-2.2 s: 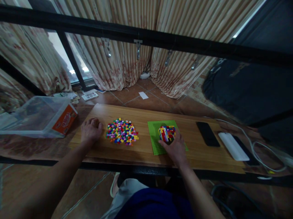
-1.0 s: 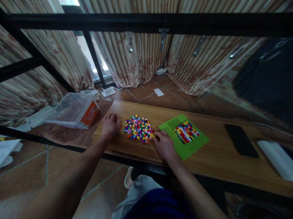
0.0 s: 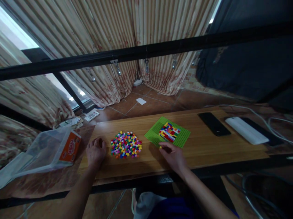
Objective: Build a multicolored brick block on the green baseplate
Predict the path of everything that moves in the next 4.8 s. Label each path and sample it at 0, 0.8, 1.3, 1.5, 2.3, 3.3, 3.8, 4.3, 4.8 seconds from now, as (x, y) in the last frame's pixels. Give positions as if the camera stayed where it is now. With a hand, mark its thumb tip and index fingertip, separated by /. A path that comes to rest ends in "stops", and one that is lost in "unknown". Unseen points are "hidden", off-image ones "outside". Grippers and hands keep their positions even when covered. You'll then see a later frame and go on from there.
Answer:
small yellow brick: (160, 147) (176, 133) (174, 130) hidden hidden hidden hidden hidden hidden
small yellow brick: hidden hidden hidden hidden hidden hidden (143, 148) (145, 150) (160, 145)
right hand: (161, 148)/(159, 146) (176, 130)/(173, 130) (174, 129)/(173, 129) (174, 129)/(174, 127) (174, 127)/(173, 127) (147, 147)/(143, 148) (144, 150)/(142, 152) (146, 151)/(144, 154) (162, 145)/(159, 145)

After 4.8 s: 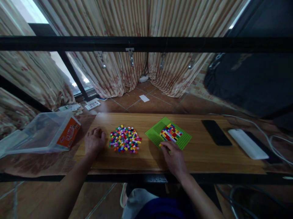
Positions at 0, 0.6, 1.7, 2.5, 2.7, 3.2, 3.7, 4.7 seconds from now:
small yellow brick: (160, 145) (174, 131) hidden hidden hidden hidden hidden hidden
right hand: (163, 145)/(159, 145) (175, 131)/(173, 133) (175, 128)/(175, 127) (167, 133)/(165, 130) (147, 143)/(144, 142) (141, 142)/(140, 145) (146, 144)/(143, 147) (142, 144)/(140, 144)

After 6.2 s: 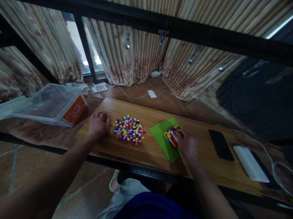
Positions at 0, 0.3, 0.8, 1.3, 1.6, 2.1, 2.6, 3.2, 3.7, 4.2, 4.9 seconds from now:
small pale yellow brick: hidden hidden hidden hidden hidden (143, 139) (162, 140) (176, 133) (177, 133) hidden hidden
right hand: (178, 131)/(175, 133) (180, 132)/(179, 132) (179, 128)/(179, 129) (180, 129)/(180, 129) (167, 135)/(163, 133) (144, 137)/(141, 138) (163, 142)/(161, 140) (177, 133)/(175, 133) (179, 133)/(177, 132) (179, 130)/(181, 128) (179, 130)/(180, 128)

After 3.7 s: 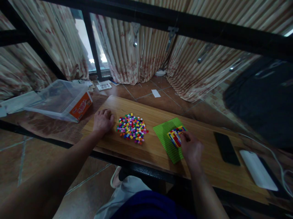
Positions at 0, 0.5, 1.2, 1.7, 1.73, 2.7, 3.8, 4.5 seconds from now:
small red brick: (147, 131) (147, 131) (147, 131) (147, 132) (147, 132) (181, 136) (180, 134) (181, 138)
right hand: (183, 133)/(181, 133) (183, 130)/(185, 129) (183, 131)/(184, 128) (150, 133)/(146, 131) (149, 133)/(146, 131) (183, 138)/(181, 137) (183, 135)/(181, 135) (182, 141)/(180, 137)

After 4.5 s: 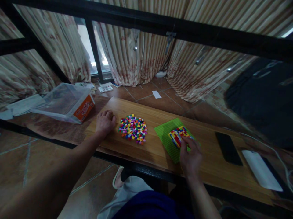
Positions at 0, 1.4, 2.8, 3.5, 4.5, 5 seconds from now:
small orange brick: hidden hidden hidden (142, 143) (142, 143) (149, 145)
right hand: (183, 141)/(180, 137) (181, 141)/(179, 140) (189, 136)/(187, 137) (189, 134)/(188, 134) (146, 146)/(145, 144) (150, 145)/(148, 145)

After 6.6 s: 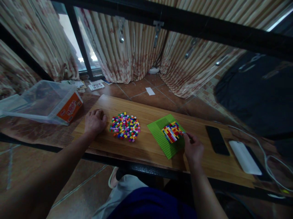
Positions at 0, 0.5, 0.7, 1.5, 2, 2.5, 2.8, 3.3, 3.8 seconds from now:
small dark red brick: hidden hidden hidden (131, 142) (131, 141) (149, 141) (178, 141) (182, 135) (182, 135)
right hand: (184, 133)/(184, 134) (183, 132)/(182, 133) (182, 131)/(182, 133) (147, 145)/(145, 143) (133, 142)/(131, 143) (151, 143)/(147, 141) (179, 141)/(180, 139) (183, 135)/(182, 135) (183, 135)/(182, 135)

